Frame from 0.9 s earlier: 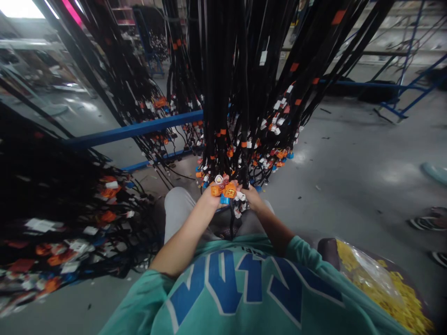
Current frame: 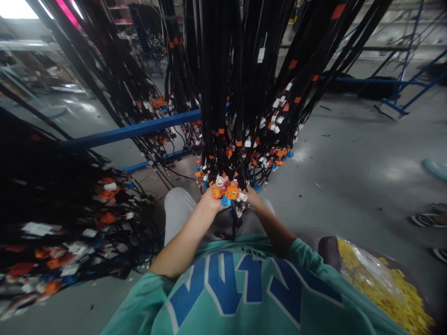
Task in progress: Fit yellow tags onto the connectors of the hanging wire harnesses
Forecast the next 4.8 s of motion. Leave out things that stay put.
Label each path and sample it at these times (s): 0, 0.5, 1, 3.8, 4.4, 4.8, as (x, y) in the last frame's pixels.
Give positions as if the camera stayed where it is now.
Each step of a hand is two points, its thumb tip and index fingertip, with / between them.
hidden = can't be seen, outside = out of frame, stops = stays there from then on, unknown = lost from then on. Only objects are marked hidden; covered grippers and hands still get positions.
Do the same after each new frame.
bunch of black harness ends with orange, blue and white connectors: (226, 192) (231, 191) (230, 192) hidden (212, 198) hidden
black wire harness with red, white, blue and orange connectors: hidden hidden hidden (247, 208) (274, 201) (281, 202)
right hand: (236, 190)/(238, 187) (246, 193)/(242, 188) (243, 195)/(241, 188) (241, 189)/(242, 197) (263, 172)/(265, 185) (267, 179)/(275, 193)

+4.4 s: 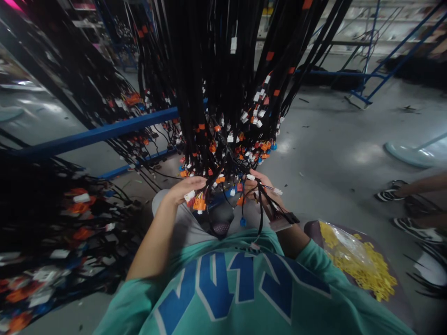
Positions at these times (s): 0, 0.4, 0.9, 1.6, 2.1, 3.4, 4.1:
black wire harness with red, white, blue and orange connectors: (261, 196) (266, 197) (261, 198) (247, 197) (240, 199) (235, 195) (233, 195)
left hand: (207, 185)/(208, 182) (245, 197)/(248, 188) (241, 191)/(242, 182) (241, 189)/(239, 189) (234, 190)/(227, 193) (232, 185)/(244, 190) (232, 185)/(230, 188)
right hand: (248, 168)/(251, 181) (253, 175)/(261, 188) (251, 179)/(253, 186) (242, 182)/(244, 194) (242, 199)/(240, 195) (237, 195)/(234, 178) (233, 188)/(224, 188)

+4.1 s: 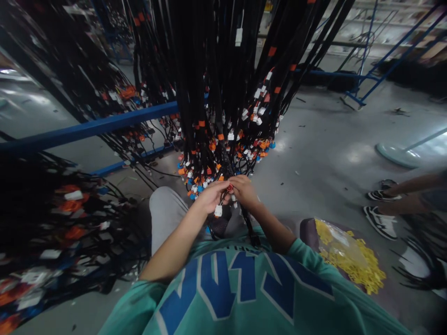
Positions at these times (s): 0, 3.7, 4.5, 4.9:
black wire harness with red, white, blue and orange connectors: (232, 194) (243, 190) stops
left hand: (232, 183)/(230, 186) (240, 186)/(242, 179) (241, 187)/(245, 184) (241, 187)/(244, 184)

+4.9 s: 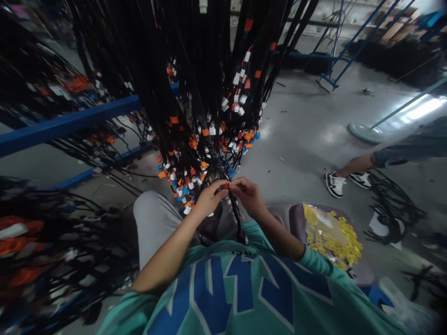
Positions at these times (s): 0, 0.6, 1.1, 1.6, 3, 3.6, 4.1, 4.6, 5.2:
black wire harness with red, white, blue and orange connectors: (229, 194) (229, 193) (230, 195) (229, 193) (240, 211) (239, 212) (239, 209) (238, 208) (234, 206)
left hand: (228, 190)/(231, 185) (226, 192)/(229, 185) (227, 194)/(230, 187) (228, 196)/(219, 180) (249, 206)/(244, 205) (249, 204)/(239, 208) (239, 203)/(242, 203) (241, 199)/(242, 200) (239, 201)/(241, 192)
right hand: (231, 186)/(230, 189) (228, 189)/(232, 186) (229, 191)/(231, 190) (235, 181)/(237, 179) (324, 238)/(317, 230) (312, 226)/(312, 228) (316, 231)/(313, 230) (324, 235)/(328, 243) (263, 206)/(260, 205)

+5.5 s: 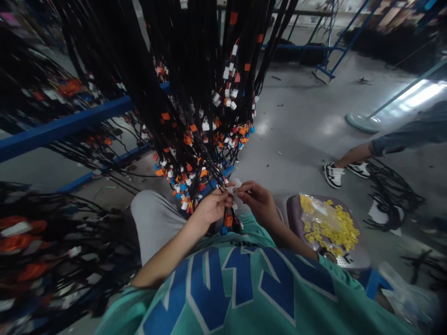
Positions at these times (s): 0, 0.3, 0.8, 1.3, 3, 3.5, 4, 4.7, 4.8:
black wire harness with red, white, blue and orange connectors: (228, 196) (228, 196) (229, 196) (232, 197) (242, 204) (243, 215) (249, 208) (252, 194) (252, 194)
left hand: (233, 194)/(235, 182) (233, 194)/(234, 186) (234, 194)/(233, 188) (236, 195)/(234, 189) (255, 207)/(245, 203) (251, 220)/(249, 217) (257, 214)/(253, 209) (261, 200)/(261, 190) (259, 200)/(258, 189)
right hand: (238, 193)/(239, 194) (234, 194)/(235, 196) (234, 194)/(239, 195) (236, 195)/(238, 193) (307, 206)/(307, 209) (310, 214)/(311, 217) unknown

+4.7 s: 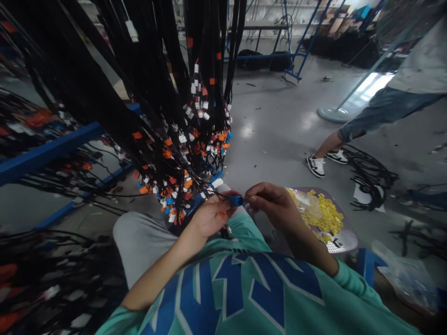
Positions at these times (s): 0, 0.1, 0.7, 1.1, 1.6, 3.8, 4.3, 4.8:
left hand: (235, 204)/(235, 194) (234, 203)/(232, 193) (233, 200)/(231, 191) (234, 202)/(233, 193) (231, 192)/(233, 189) (229, 206)/(232, 210) (227, 205)/(230, 208) (227, 202)/(228, 200)
right hand: (250, 198)/(249, 199) (245, 198)/(245, 199) (241, 201)/(243, 203) (241, 201)/(240, 197) (240, 196)/(242, 195) (298, 210)/(296, 208) (297, 205)/(296, 210) (295, 213)/(294, 209)

